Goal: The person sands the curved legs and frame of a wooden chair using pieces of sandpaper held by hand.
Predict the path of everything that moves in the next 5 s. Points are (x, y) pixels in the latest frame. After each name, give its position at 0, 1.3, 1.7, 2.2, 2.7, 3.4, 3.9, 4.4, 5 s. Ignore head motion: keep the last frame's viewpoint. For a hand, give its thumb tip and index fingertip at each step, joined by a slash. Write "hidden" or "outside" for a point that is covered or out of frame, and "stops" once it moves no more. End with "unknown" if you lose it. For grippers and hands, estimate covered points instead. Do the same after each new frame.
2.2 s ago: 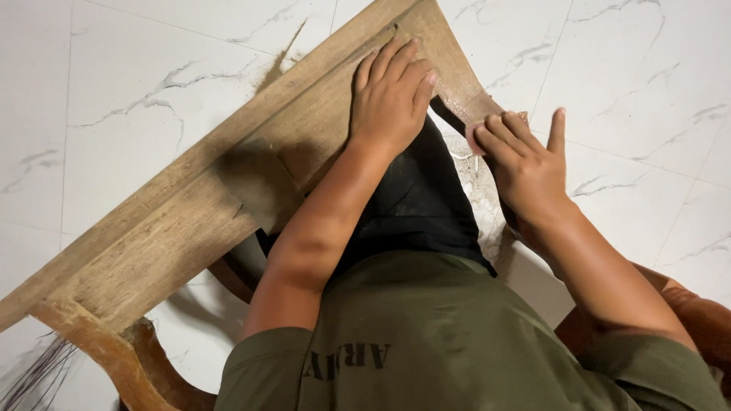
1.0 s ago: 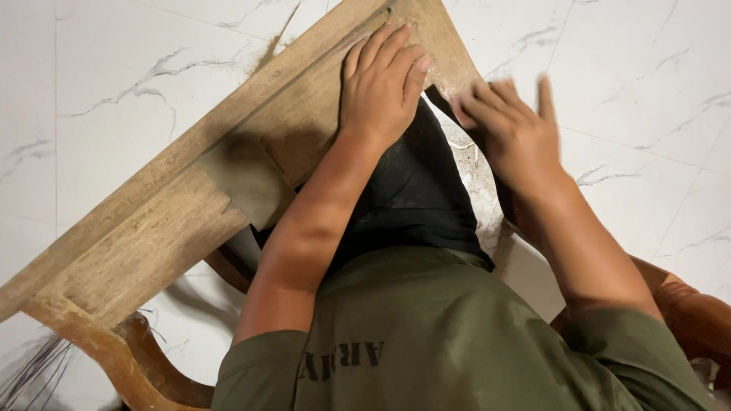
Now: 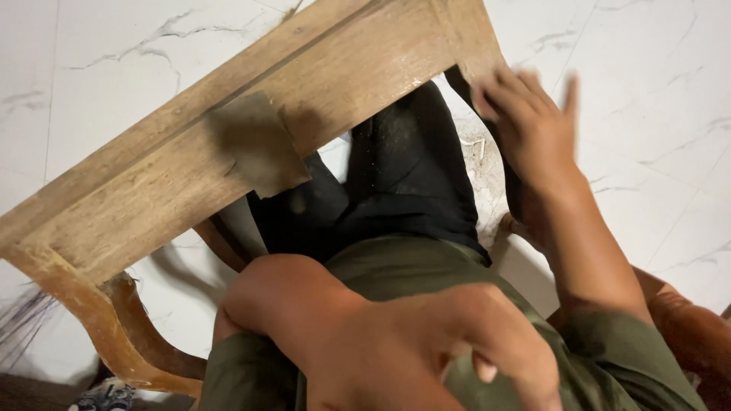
small folded reddish sandpaper: (493, 91) (504, 113) (519, 132) (526, 128) (539, 148) (470, 90) (483, 76) (496, 95) (511, 130)
left hand: outside/(536, 405) outside/(507, 395) (505, 328)/(514, 273) (455, 72)/(461, 41) (465, 63)/(469, 46) (451, 44)/(465, 33) (452, 51)/(468, 38) (456, 50)/(466, 35) (453, 45)/(466, 36)
right hand: (486, 104)/(487, 85) (521, 117)/(500, 115) (532, 148)/(506, 134) (536, 132)/(519, 128) (545, 143)/(535, 159) (461, 108)/(462, 81) (459, 92)/(470, 62) (488, 128)/(478, 82) (508, 142)/(494, 120)

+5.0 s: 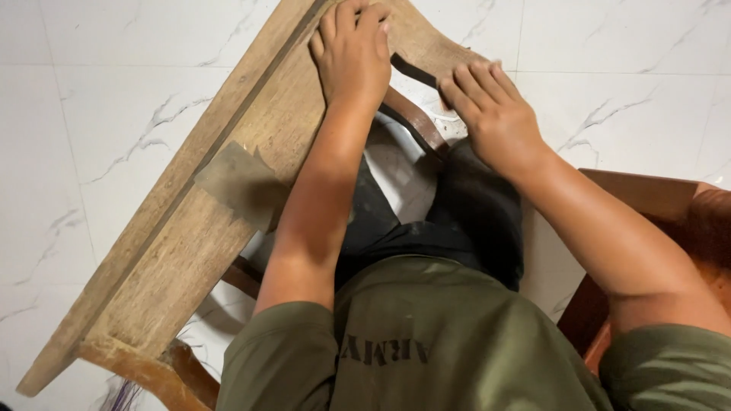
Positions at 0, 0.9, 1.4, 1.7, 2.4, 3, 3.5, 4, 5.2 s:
small folded reddish sandpaper: (463, 85) (440, 64) (437, 61) (456, 66) (407, 30) (461, 59) (485, 69) (477, 65) (492, 81)
left hand: (381, 29)/(389, 16) (379, 45)/(391, 9) (372, 62)/(391, 7) (377, 49)/outside (375, 41)/outside (371, 54)/outside (361, 64)/outside (366, 65)/outside (371, 65)/outside
right hand: (464, 96)/(443, 81) (431, 78)/(423, 57) (438, 74)/(419, 57) (438, 79)/(436, 70) (410, 46)/(388, 29) (443, 78)/(441, 65) (474, 81)/(470, 73) (468, 83)/(462, 59) (486, 104)/(478, 80)

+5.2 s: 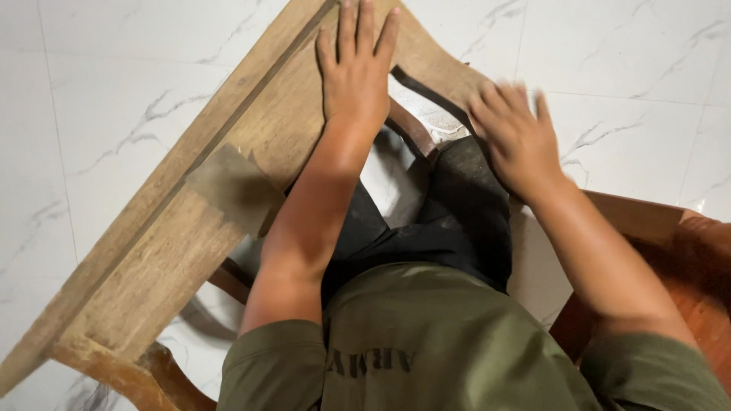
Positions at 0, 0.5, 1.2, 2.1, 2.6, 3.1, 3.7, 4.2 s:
small folded reddish sandpaper: (489, 103) (454, 82) (460, 97) (497, 124) (470, 109) (452, 88) (454, 89) (450, 109)
left hand: (371, 80)/(395, 11) (383, 91)/(395, 17) (468, 105)/(485, 103) (508, 153)/(528, 142) (480, 129)/(490, 121) (467, 105)/(475, 94) (456, 105)/(467, 93) (456, 117)/(464, 117)
right hand: (483, 125)/(475, 101) (436, 101)/(434, 74) (528, 166)/(517, 151) (536, 142)/(527, 130) (511, 87)/(493, 89) (514, 82)/(494, 82) (515, 90)/(496, 87) (514, 91)/(497, 91)

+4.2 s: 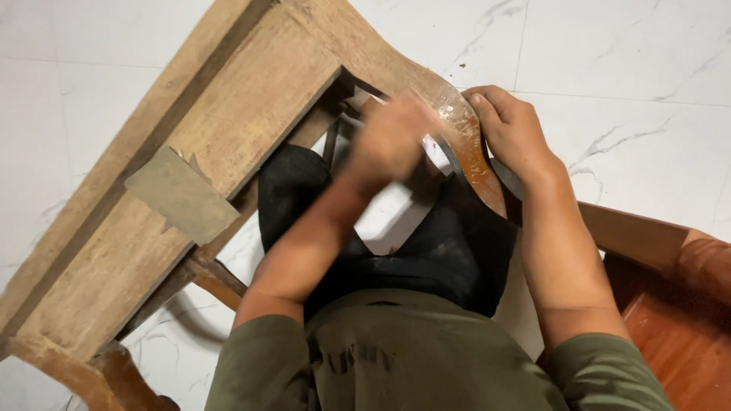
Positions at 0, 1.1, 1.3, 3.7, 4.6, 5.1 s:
small folded reddish sandpaper: (416, 112) (433, 113) (433, 105) (465, 116) (455, 120) (472, 132)
left hand: (422, 121)/(431, 121) (426, 136)/(455, 121) (431, 130)/(451, 118) (454, 142)/(470, 110) (365, 24)/(365, 21) (367, 26)/(365, 17)
right hand: (475, 92)/(461, 92) (476, 99)/(462, 103) (478, 100)/(464, 103) (496, 114)/(480, 77) (443, 147)/(436, 109) (468, 161)/(461, 123)

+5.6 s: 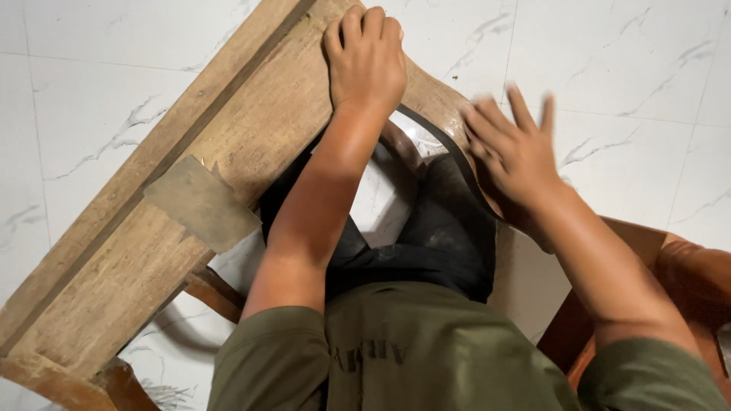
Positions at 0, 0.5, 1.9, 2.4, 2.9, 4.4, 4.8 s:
small folded reddish sandpaper: (477, 121) (440, 90) (422, 88) (406, 83) (424, 95) (500, 142) (485, 118)
left hand: (391, 39)/(389, 32) (395, 33)/(389, 30) (350, 53)/(338, 21) (352, 54)/(338, 13) (351, 55)/(342, 17) (437, 57)/(427, 69) (435, 57)/(427, 68)
right hand: (475, 141)/(465, 108) (441, 125)/(433, 87) (418, 115)/(412, 78) (403, 111)/(389, 72) (418, 127)/(406, 87) (489, 165)/(488, 131) (481, 146)/(475, 114)

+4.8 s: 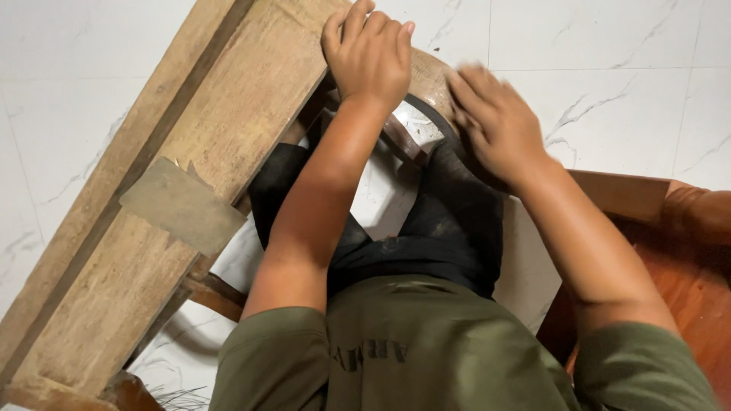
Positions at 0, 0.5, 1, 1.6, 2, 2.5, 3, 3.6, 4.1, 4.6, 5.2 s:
small folded reddish sandpaper: (465, 86) (459, 78) (455, 70) (447, 67) (448, 83) (460, 90) (447, 79) (440, 71) (456, 103) (454, 97) (482, 131)
right hand: (465, 116)/(454, 83) (459, 111)/(449, 75) (460, 99)/(444, 66) (454, 93)/(446, 59) (446, 117)/(437, 78) (460, 111)/(444, 84) (456, 98)/(440, 82) (443, 90)/(430, 81) (457, 112)/(438, 103) (454, 114)/(437, 103) (481, 144)/(468, 123)

